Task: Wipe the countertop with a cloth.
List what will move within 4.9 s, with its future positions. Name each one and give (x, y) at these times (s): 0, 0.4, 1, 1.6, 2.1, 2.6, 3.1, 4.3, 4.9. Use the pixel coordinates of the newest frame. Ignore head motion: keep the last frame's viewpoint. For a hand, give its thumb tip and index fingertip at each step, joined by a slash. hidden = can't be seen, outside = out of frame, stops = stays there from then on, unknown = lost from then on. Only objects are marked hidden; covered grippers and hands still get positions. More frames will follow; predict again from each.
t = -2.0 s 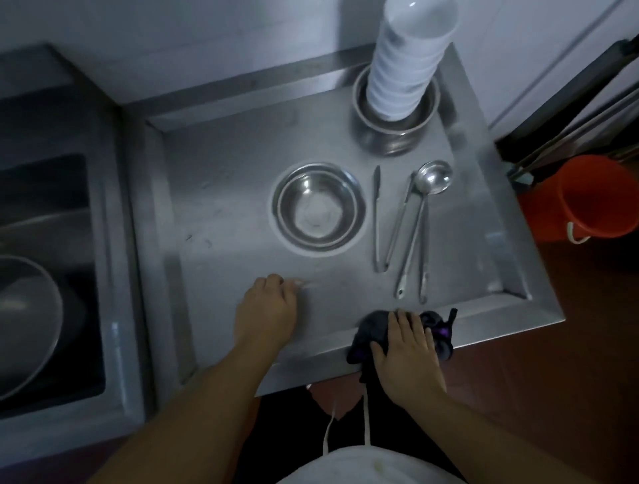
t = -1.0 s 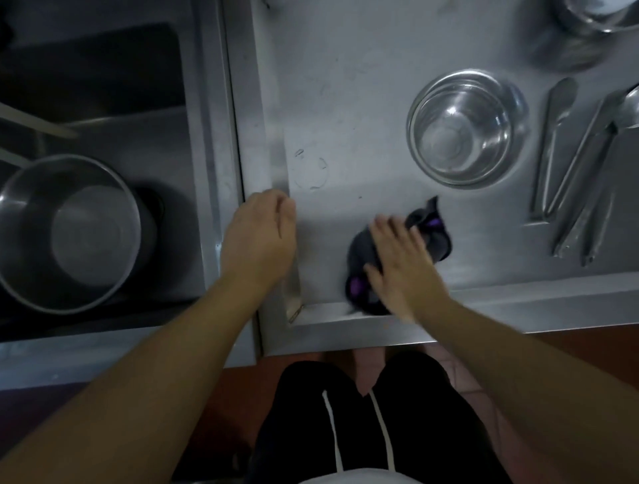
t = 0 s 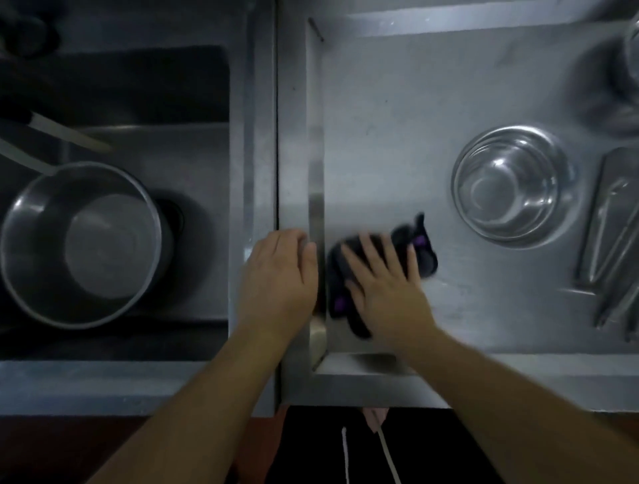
dark cloth: (377, 269) (448, 291) (486, 95) (452, 114) (432, 36) (347, 123) (398, 85) (377, 302) (441, 384)
left hand: (306, 245)/(306, 245) (350, 232)/(342, 229) (363, 198)/(353, 194) (362, 141)/(351, 137) (349, 133)/(337, 132) (301, 129)/(301, 118) (308, 162)/(313, 148) (263, 286)/(269, 267) (351, 370)/(354, 336)
right hand: (352, 281)/(350, 246) (427, 293)/(424, 261) (465, 87)/(476, 62) (433, 115)/(437, 84) (425, 22)/(464, 3) (334, 129)/(331, 97) (380, 89)/(381, 59) (355, 310)/(356, 273) (416, 394)/(411, 362)

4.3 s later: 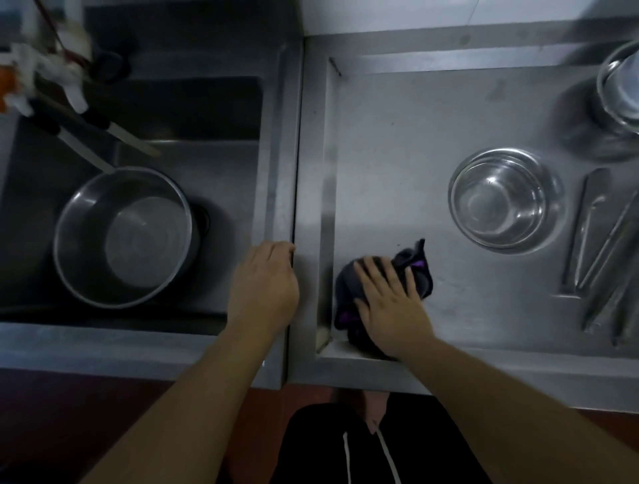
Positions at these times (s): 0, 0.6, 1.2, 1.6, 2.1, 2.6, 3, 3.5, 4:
dark cloth: (379, 294) (420, 356) outside outside outside outside outside outside outside
left hand: (281, 267)/(286, 252) (352, 340)/(356, 314) outside unknown
right hand: (359, 300)/(362, 268) (411, 378)/(408, 350) outside unknown

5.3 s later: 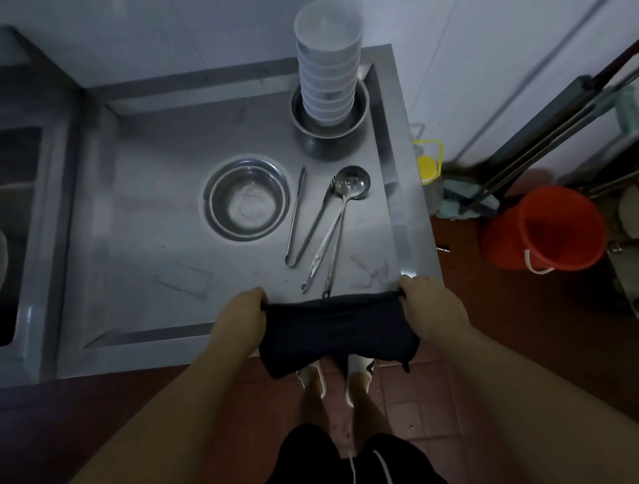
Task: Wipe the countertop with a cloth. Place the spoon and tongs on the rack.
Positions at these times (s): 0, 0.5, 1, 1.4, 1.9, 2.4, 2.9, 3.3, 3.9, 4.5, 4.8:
metal tongs: (307, 220) (307, 220) (307, 220) (307, 220) (307, 220) (311, 230) (315, 227) (293, 228) (228, 252) (88, 469) outside
steel ladle spoons: (338, 220) (338, 220) (338, 220) (338, 220) (338, 220) (345, 231) (352, 231) (361, 224) (333, 220) (189, 318) outside
left hand: (255, 309)/(261, 307) (284, 335)/(286, 310) (264, 328)/(266, 299) (260, 298)/(259, 270) (276, 246)/(272, 230) (310, 238)/(289, 216) (318, 234)/(290, 209) (291, 233)/(271, 220) (228, 286)/(212, 283) outside outside
right hand: (407, 298)/(405, 295) (386, 333)/(376, 305) (391, 305)/(384, 284) (360, 258)/(368, 250) (327, 226)/(344, 230) (332, 229)/(348, 230) (344, 233)/(348, 232) (353, 225)/(355, 236) (342, 237)/(351, 251) (195, 361)/(222, 373) outside

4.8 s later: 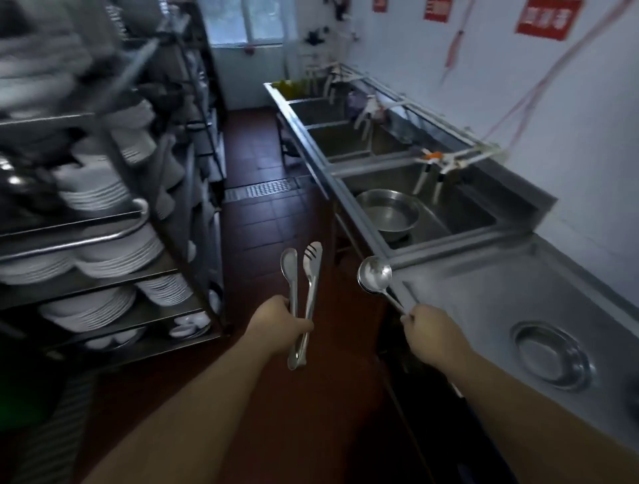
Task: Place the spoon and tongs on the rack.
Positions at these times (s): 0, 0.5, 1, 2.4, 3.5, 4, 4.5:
metal tongs: (302, 302) (20, 341) outside outside outside outside outside
steel ladle spoons: (395, 302) (160, 289) (54, 247) (36, 203) (33, 221) (30, 224) (23, 221)
left hand: (312, 325)/(298, 312) (54, 359)/(37, 356) outside outside outside outside outside
right hand: (406, 314)/(412, 331) (169, 297)/(175, 313) (69, 252)/(82, 260) (35, 208)/(40, 214) (35, 219)/(43, 222) (31, 219)/(40, 219) (21, 215)/(31, 211)

